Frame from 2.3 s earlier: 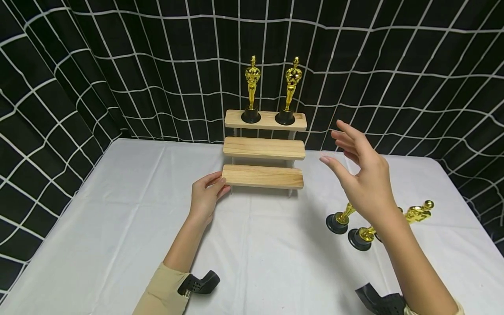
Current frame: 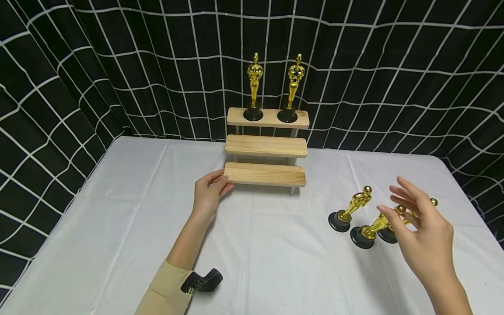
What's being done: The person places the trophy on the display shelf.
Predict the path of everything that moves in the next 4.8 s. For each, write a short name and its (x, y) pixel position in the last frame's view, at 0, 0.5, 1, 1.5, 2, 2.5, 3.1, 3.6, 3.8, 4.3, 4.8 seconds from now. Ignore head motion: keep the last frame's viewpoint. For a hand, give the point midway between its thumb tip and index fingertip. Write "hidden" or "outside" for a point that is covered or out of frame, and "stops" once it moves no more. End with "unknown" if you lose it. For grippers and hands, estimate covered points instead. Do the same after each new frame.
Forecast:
gold statuette trophy with black base: (377, 227) (377, 227) (377, 227) (379, 227) (381, 224) (387, 220) (397, 213) (403, 207) (405, 203) (411, 195) (421, 179)
right hand: (387, 190) (386, 198) (386, 204) (389, 205) (394, 202) (400, 197) (410, 190) (415, 184) (419, 180) (424, 171) (436, 149)

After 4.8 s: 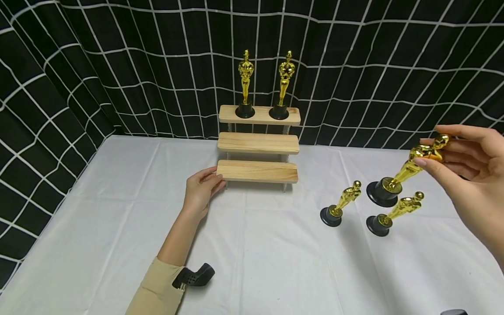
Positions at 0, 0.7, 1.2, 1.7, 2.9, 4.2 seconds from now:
gold statuette trophy with black base: (406, 172) (388, 152) (364, 145) (347, 139) (304, 129) (281, 126)
right hand: (421, 144) (402, 127) (379, 123) (360, 116) (315, 107) (291, 104)

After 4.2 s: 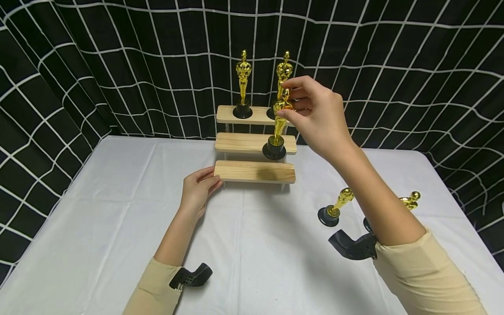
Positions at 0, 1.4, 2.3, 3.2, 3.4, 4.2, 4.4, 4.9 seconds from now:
gold statuette trophy with black base: (279, 127) (262, 122) (246, 120) (239, 120) stops
right hand: (289, 105) (271, 103) (254, 101) (250, 102) (249, 101) (260, 108) (262, 112) (266, 119)

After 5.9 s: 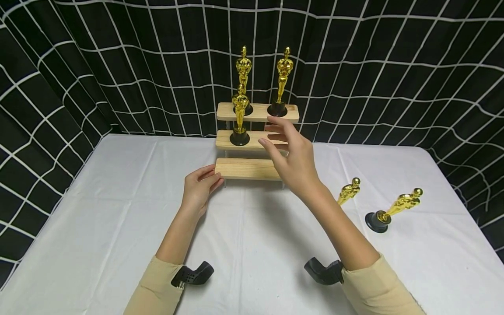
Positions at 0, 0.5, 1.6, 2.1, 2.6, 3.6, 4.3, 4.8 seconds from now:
right hand: (274, 132) (279, 142) (291, 158) (308, 157) (322, 156) (344, 163) (346, 169) (346, 176)

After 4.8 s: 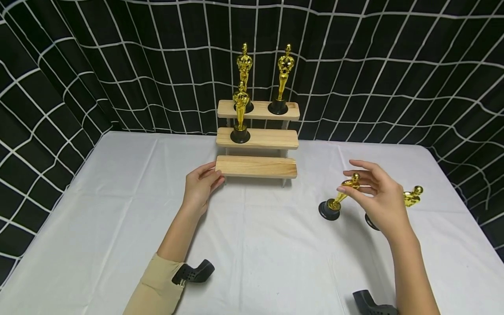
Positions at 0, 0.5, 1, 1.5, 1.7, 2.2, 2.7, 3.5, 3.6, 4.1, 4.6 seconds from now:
gold statuette trophy with black base: (340, 197) (341, 195) (340, 194) (336, 194) (336, 192) (335, 192) (334, 189) (330, 175) (329, 173) (326, 162) (320, 150)
right hand: (346, 174) (348, 175) (349, 172) (348, 175) (347, 175) (348, 173) (347, 171) (341, 158) (341, 156) (338, 145) (332, 132)

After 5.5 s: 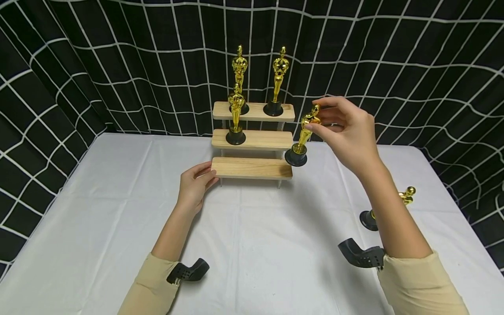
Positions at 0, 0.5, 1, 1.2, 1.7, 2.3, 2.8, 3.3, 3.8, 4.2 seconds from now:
gold statuette trophy with black base: (303, 138) (297, 131) (289, 126) (286, 123) (281, 118) (278, 116) stops
right hand: (316, 119) (309, 114) (300, 108) (298, 106) (293, 101) (289, 99) (287, 100) (291, 100) (298, 110) (302, 117)

